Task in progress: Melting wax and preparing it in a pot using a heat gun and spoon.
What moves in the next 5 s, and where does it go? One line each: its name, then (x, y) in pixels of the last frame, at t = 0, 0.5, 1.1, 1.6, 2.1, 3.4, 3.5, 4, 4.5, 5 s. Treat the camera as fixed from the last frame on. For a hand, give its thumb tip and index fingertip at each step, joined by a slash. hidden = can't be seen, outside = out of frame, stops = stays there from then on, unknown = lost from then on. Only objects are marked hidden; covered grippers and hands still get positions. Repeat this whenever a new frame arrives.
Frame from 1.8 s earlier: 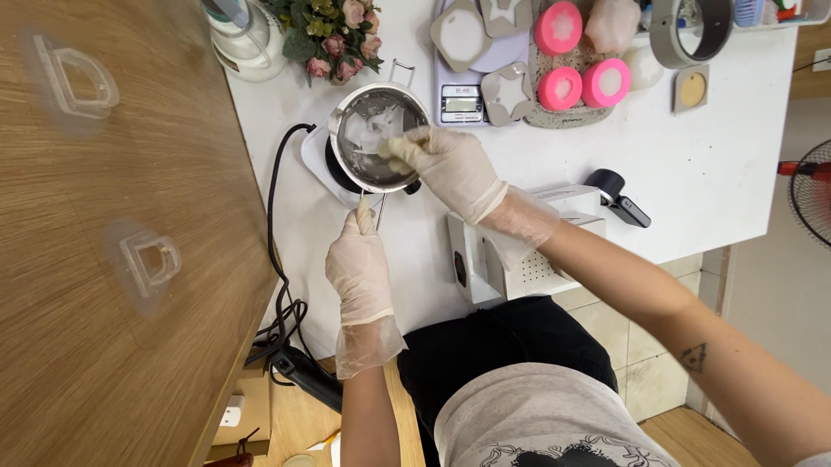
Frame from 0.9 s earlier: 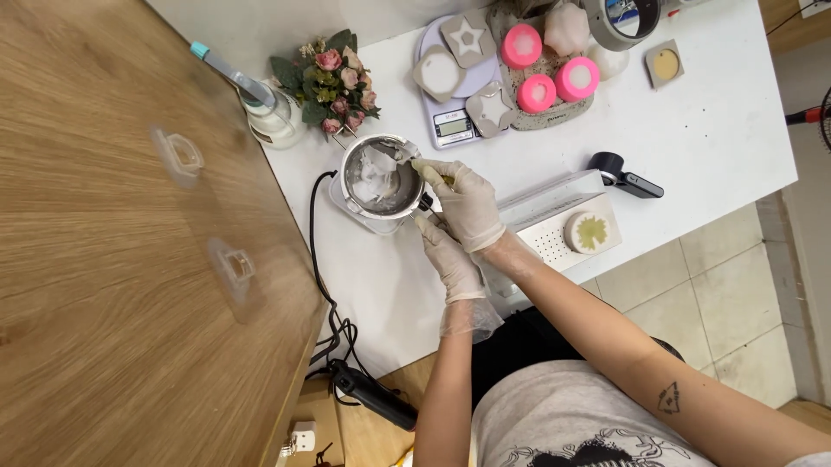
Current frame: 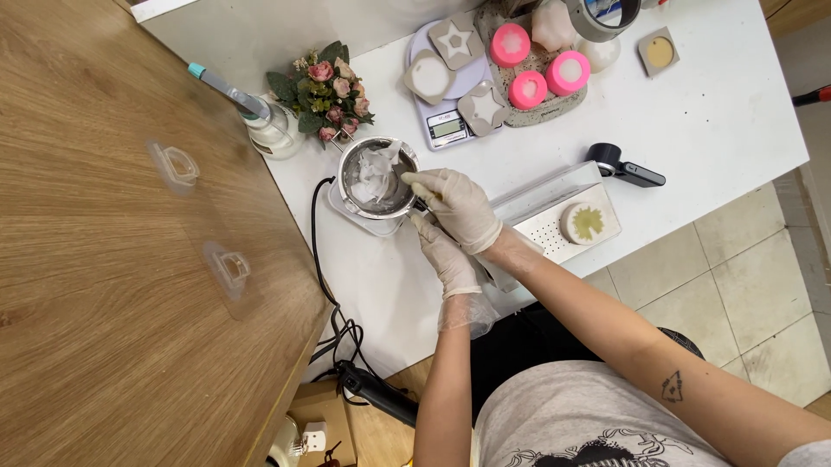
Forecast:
steel melting pot with wire handle: (378, 178) (380, 175) (369, 188) (374, 186) (347, 194) stops
small gold spoon: (410, 182) (413, 171) (409, 185) (394, 199) stops
black heat gun with red nozzle: (379, 396) (379, 396) (379, 396) (379, 396) (379, 396) (365, 408) (382, 420) outside outside (421, 400)
left hand: (411, 215)/(445, 212) (412, 214)/(446, 221) (388, 236)/(421, 242) (385, 235)/(417, 243) (380, 267)/(390, 262) (375, 442)/(349, 437) (378, 464)/(357, 450) outside outside (409, 417)/(407, 398)
right hand: (418, 188)/(413, 175) (421, 182)/(414, 175) (437, 208)/(442, 177) (734, 171)/(722, 155) (725, 190)/(726, 179) (437, 430)/(409, 405) (411, 444)/(369, 417) (408, 447)/(377, 424) (412, 455)/(367, 427) outside/(446, 443)

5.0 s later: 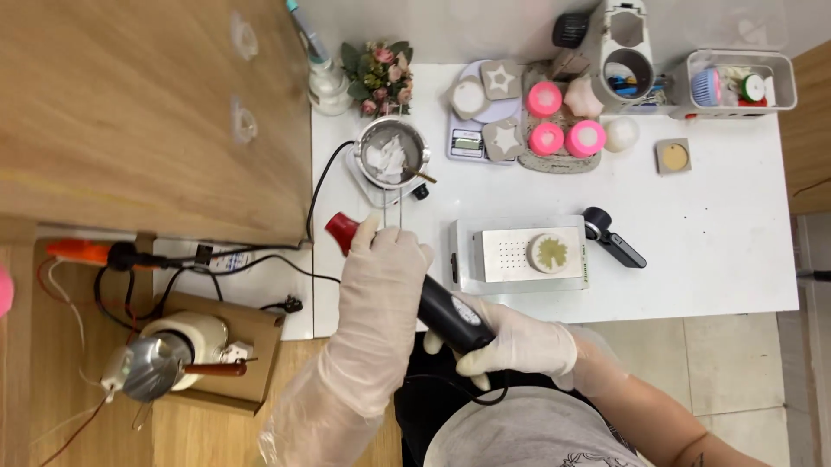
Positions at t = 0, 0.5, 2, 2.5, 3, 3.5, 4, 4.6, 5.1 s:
steel melting pot with wire handle: (391, 152) (391, 152) (419, 126) (413, 128) (414, 129) (417, 132) (420, 127) (425, 131) (433, 133)
black heat gun with red nozzle: (415, 291) (437, 166) (442, 137) (441, 135) (443, 136) (447, 137) (450, 132) (458, 139) (464, 147)
left hand: (412, 275)/(417, 259) (513, 217)/(504, 164) (404, 184)/(425, 210) (401, 189)/(423, 211) (402, 190)/(424, 214) (405, 191)/(427, 216) (406, 186)/(428, 213) (408, 185)/(428, 213) (415, 188)/(436, 210)
right hand: (464, 381)/(425, 327) (453, 182)/(442, 195) (461, 135)/(437, 149) (458, 131)/(436, 145) (460, 131)/(440, 146) (460, 132)/(439, 147) (469, 130)/(448, 144) (479, 135)/(465, 163) (479, 146)/(471, 165)

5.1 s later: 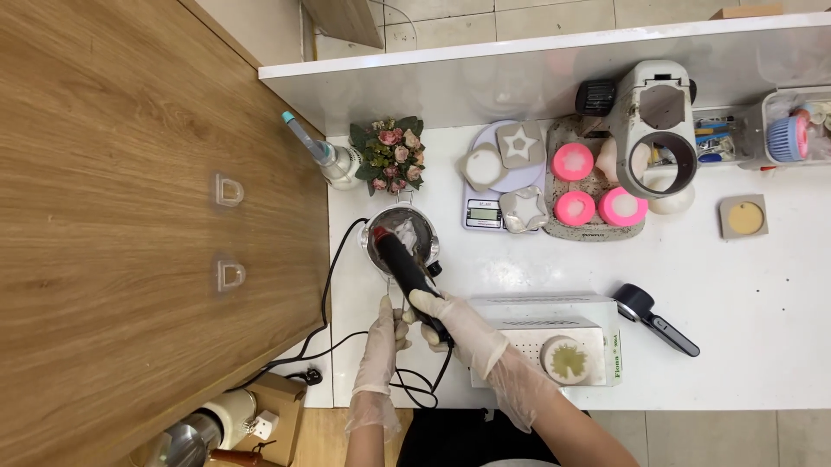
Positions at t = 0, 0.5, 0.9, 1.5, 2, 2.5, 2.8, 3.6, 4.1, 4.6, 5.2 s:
steel melting pot with wire handle: (400, 241) (395, 247) (389, 247) (389, 245) (386, 253) stops
black heat gun with red nozzle: (410, 280) (408, 302) (394, 292) (388, 288) (385, 294) (388, 295) (385, 295) (391, 291) (388, 291) (385, 293) (383, 296)
left hand: (383, 299)/(408, 318) (380, 307)/(403, 330) (376, 303)/(399, 326) (361, 294)/(379, 325) (359, 303)/(378, 334) stops
right hand: (414, 295)/(411, 309) (406, 312)/(404, 332) (396, 308)/(397, 325) (393, 298)/(390, 323) (392, 303)/(390, 320) (397, 302)/(395, 317) (394, 302)/(391, 318) (396, 297)/(394, 316) (395, 299)/(393, 319) (390, 298)/(386, 317) (388, 303)/(385, 322)

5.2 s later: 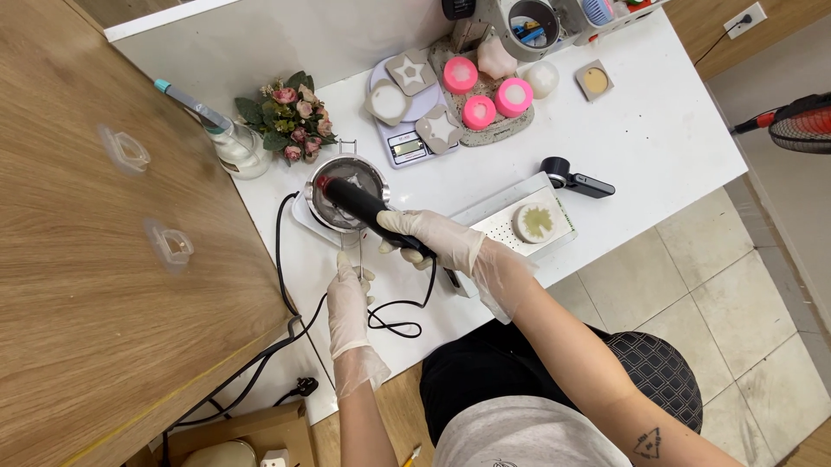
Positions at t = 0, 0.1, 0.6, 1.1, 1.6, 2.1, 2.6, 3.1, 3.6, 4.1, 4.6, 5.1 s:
steel melting pot with wire handle: (347, 193) (346, 193) (350, 193) (344, 192) (341, 194) (338, 199) (336, 201) (344, 203) (338, 208) (346, 212) (345, 207) (338, 206)
black heat gun with red nozzle: (371, 214) (372, 220) (374, 216) (368, 213) (361, 209) (358, 214) (358, 219) (363, 220) (366, 232) (394, 213) (383, 216) (361, 210)
left hand: (339, 254)/(370, 281) (339, 255)/(370, 281) (341, 254)/(371, 280) (348, 256)/(379, 277) (365, 259)/(386, 258) (387, 263)/(396, 258) (401, 270)/(398, 265) (412, 276)/(408, 273) (413, 276)/(408, 273) (421, 272)/(418, 276) (413, 253)/(425, 271) (423, 254)/(425, 258)
right hand: (382, 217)/(384, 242) (383, 219)/(389, 248) (385, 214)/(388, 234) (376, 218)/(379, 239) (365, 221)/(365, 244) (355, 227)/(356, 238) (361, 232)/(361, 247) (365, 231)/(369, 251) (379, 239)/(378, 257) (400, 223)/(394, 229) (392, 227)/(398, 242) (364, 225)/(371, 233)

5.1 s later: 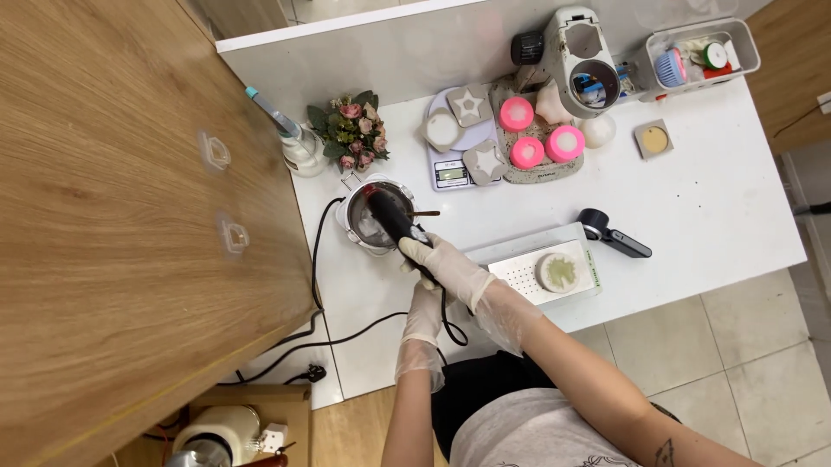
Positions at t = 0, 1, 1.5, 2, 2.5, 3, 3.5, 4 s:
black heat gun with red nozzle: (401, 230) (385, 223) (387, 227) (389, 228) (391, 227) (384, 235) (389, 234) (394, 226)
left hand: (447, 276)/(448, 280) (440, 263)/(461, 261) (420, 264)/(441, 261) (417, 264)/(437, 259) (418, 271)/(436, 265) (420, 273)/(437, 265) (420, 277)/(436, 267) (457, 260)/(472, 249)
right hand: (402, 245)/(405, 251) (383, 239)/(390, 256) (386, 239)/(393, 260) (391, 237)/(397, 260) (390, 235)/(392, 253) (388, 240)/(394, 266) (392, 242)/(400, 267) (397, 233)/(399, 257)

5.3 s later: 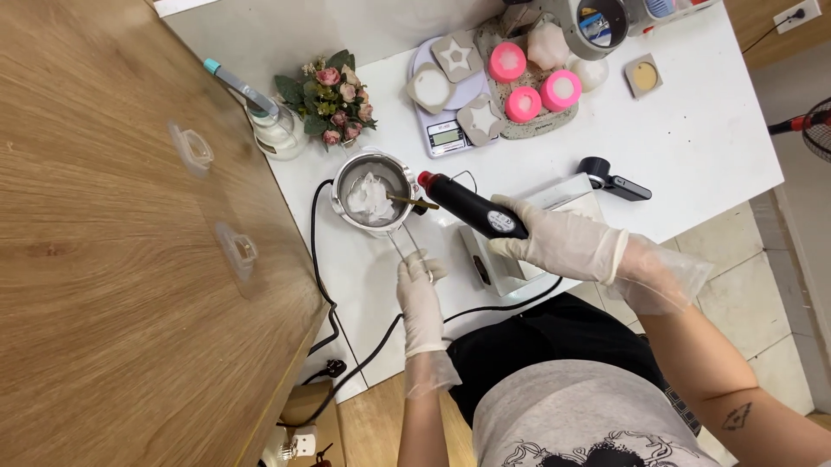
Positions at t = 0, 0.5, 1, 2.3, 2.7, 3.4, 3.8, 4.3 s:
small gold spoon: (412, 202) (412, 202) (412, 202) (412, 202) (412, 202) (386, 224) (356, 197) (371, 181)
black heat gun with red nozzle: (474, 209) (472, 217) (468, 216) (467, 221) (471, 220) (466, 226) (463, 231) (468, 222)
left hand: (412, 257)/(424, 253) (356, 298)/(334, 265) (355, 304)/(337, 265) (363, 288)/(340, 261) (394, 256)/(357, 236) (396, 242)/(392, 235) (348, 223)/(318, 197) (389, 277)/(349, 259)
right hand: (492, 246)/(498, 196) (493, 254)/(494, 201) (487, 256)/(489, 201) (487, 260)/(482, 210) (487, 258)/(487, 205) (483, 264)/(483, 210) (482, 269)/(481, 214) (483, 262)/(483, 205)

